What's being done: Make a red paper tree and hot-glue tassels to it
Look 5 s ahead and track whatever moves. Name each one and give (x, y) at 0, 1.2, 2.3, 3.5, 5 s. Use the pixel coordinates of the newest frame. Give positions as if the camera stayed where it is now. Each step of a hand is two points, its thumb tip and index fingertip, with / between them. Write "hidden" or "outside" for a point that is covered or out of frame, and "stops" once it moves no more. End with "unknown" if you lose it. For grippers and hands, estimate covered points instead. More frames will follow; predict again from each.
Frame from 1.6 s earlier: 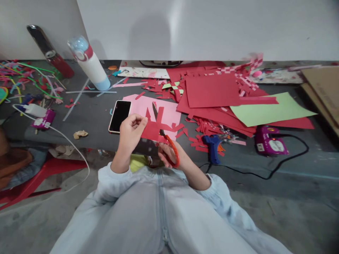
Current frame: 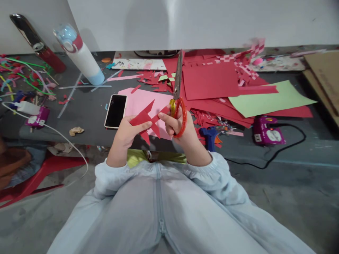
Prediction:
red and yellow scissors: (177, 103) (165, 130) (164, 128) (161, 127) (190, 109)
red paper tree cutout: (148, 121) (144, 109) (148, 111) (148, 112) (157, 125)
left hand: (153, 122)/(146, 124) (153, 109)/(145, 111) (157, 112)/(150, 113) (155, 112)/(150, 114) (160, 134)/(154, 124)
right hand: (157, 113)/(167, 113) (162, 142)/(157, 141) (158, 133)/(157, 138) (156, 129)/(157, 141) (171, 122)/(181, 120)

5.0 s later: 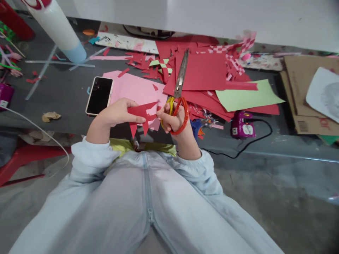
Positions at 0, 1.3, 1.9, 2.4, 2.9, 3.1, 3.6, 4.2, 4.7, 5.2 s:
red and yellow scissors: (177, 99) (183, 103) (185, 103) (184, 102) (181, 103) (179, 104) (176, 112) (152, 114) (160, 124) (174, 123)
red paper tree cutout: (142, 115) (150, 110) (147, 106) (149, 115) (147, 115) (146, 115) (139, 110) stops
left hand: (144, 125)/(139, 113) (145, 108)/(140, 99) (138, 107)/(139, 107) (136, 115)/(144, 116) (140, 114)/(139, 101) (138, 118)/(138, 103) (131, 110)/(132, 103) (128, 100)/(129, 99) (136, 99)/(137, 101) (146, 97)/(145, 99)
right hand: (156, 112)/(167, 111) (162, 116)/(171, 115) (169, 111)/(173, 115) (162, 116)/(171, 115) (159, 116)/(170, 115) (159, 116)/(169, 115) (168, 121)/(171, 119) (154, 125)/(156, 118) (164, 132)/(163, 127) (176, 131)/(177, 128)

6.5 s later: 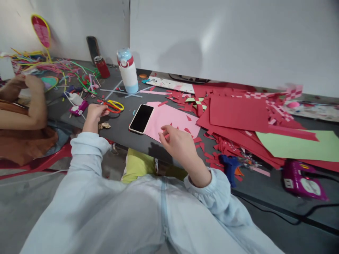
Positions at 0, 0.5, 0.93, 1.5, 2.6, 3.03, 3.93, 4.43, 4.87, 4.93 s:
blue hot glue gun: (229, 165) (229, 165) (230, 162) (231, 159) (222, 150) (203, 149) (221, 153) (220, 155) stops
right hand: (161, 134)/(161, 130) (172, 137)/(172, 134) (217, 158)/(219, 153) (227, 162)/(240, 166) (216, 163)/(224, 153) (205, 157)/(211, 155) (218, 157)/(230, 163) (200, 141)/(205, 144) (174, 129)/(177, 130) (171, 127)/(174, 128)

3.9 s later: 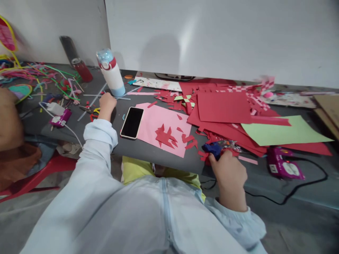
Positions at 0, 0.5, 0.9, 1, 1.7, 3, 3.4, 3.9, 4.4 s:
red and yellow scissors: (92, 111) (92, 111) (92, 111) (92, 111) (92, 111) (92, 111) (92, 116) (94, 117) (98, 117)
long clear glue stick: (114, 97) (114, 97) (111, 97) (111, 96) (110, 104) (54, 119) (41, 117) stops
right hand: (212, 154)/(223, 158) (194, 141)/(199, 143) (167, 132)/(170, 132) (164, 130)/(167, 131) (141, 131)/(144, 133) (108, 130)/(110, 128) (104, 122)/(105, 120) (104, 120)/(104, 119) (104, 121)/(109, 124)

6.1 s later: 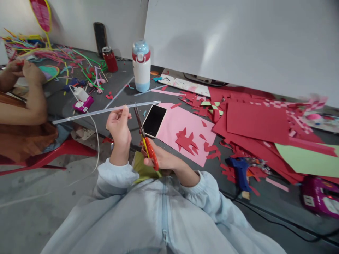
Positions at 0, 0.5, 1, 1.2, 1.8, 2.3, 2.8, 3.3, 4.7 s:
red and yellow scissors: (145, 138) (142, 132) (131, 127) (127, 126) (123, 122) (126, 122) (125, 122) (126, 121) (139, 119)
long clear glue stick: (107, 111) (106, 113) (98, 112) (98, 110) (94, 107) (96, 111) (96, 108) (99, 105) (108, 94)
left hand: (127, 106)/(124, 110) (127, 107)/(124, 112) (115, 107)/(113, 113) (113, 106)/(111, 111) (109, 105)/(109, 109) (111, 106)/(112, 109) (111, 105)/(111, 109) (111, 105)/(111, 109) (122, 99)/(120, 103)
right hand: (140, 164)/(140, 147) (140, 139)/(139, 143) unknown

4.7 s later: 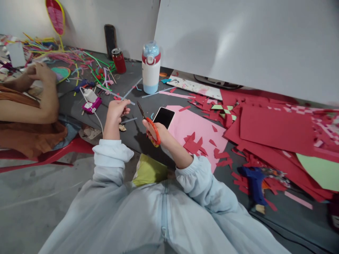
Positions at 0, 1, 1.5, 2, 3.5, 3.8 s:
red and yellow scissors: (147, 121) (158, 120) (149, 121) (134, 112) (135, 107) (135, 107)
long clear glue stick: (117, 95) (127, 100) stops
short clear glue stick piece: (129, 121) (129, 121) (132, 120) (116, 104) (178, 108) (204, 113)
left hand: (130, 101)/(127, 104) (125, 119)/(125, 118) (130, 121)/(130, 120) (116, 108)/(117, 109) (172, 98)/(169, 115) (198, 101)/(189, 119)
right hand: (141, 120)/(147, 134) (152, 121)/(159, 132) (147, 123)/(153, 131) (132, 113)/(138, 116) (175, 126)/(172, 127) (199, 135)/(192, 135)

